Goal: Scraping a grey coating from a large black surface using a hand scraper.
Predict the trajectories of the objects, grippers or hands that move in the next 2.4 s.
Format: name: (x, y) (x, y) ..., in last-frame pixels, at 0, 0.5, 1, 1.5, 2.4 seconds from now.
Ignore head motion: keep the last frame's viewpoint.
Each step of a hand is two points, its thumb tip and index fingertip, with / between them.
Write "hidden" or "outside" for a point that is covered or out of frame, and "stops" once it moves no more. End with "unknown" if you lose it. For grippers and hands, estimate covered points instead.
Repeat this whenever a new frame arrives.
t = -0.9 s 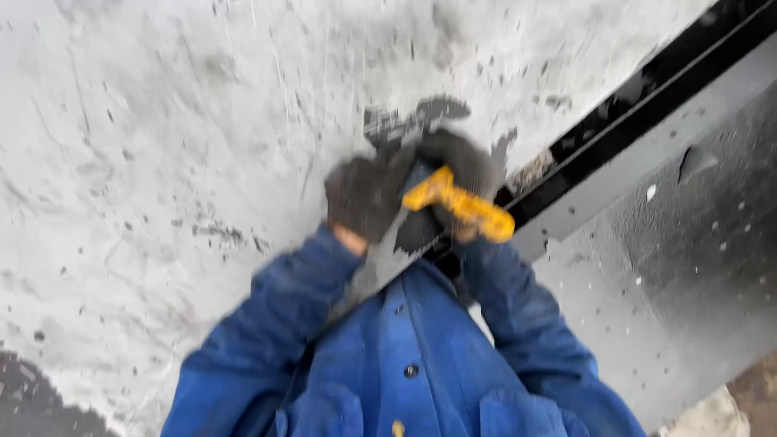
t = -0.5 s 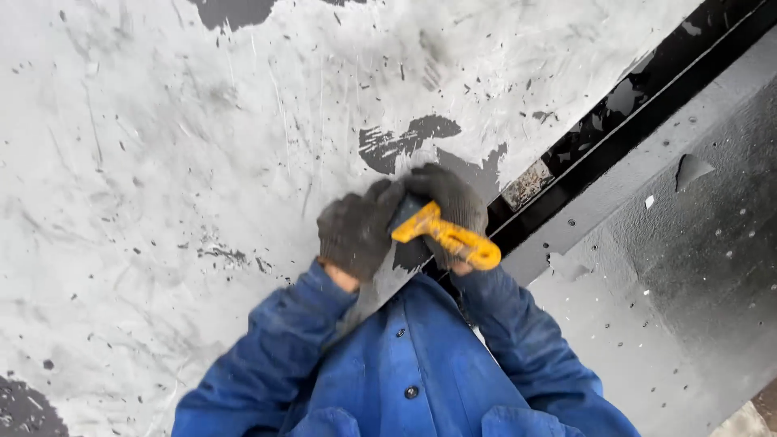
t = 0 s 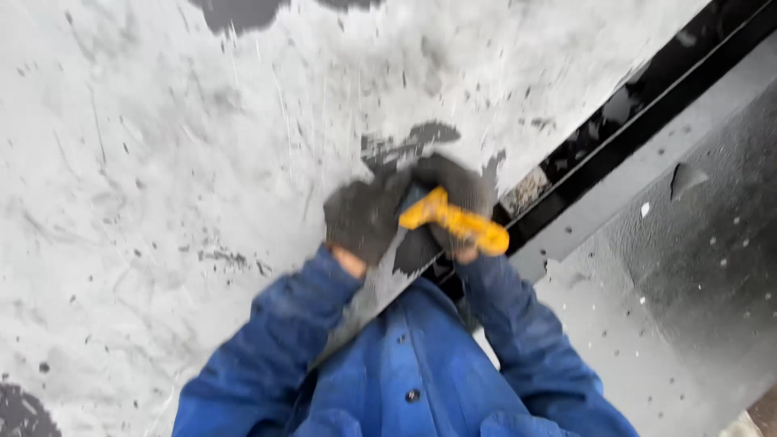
yellow-handled hand scraper: (446, 216) (455, 205) (456, 196) (453, 208) (422, 242)
left hand: (396, 184)/(407, 156) (408, 177)/(410, 144) (406, 184)/(413, 157) (409, 178)/(411, 147) (387, 246)/(384, 191)
right hand: (421, 191)/(424, 157) (413, 186)/(419, 160) (422, 204)/(424, 159) (409, 173)/(419, 154) (383, 225)/(389, 191)

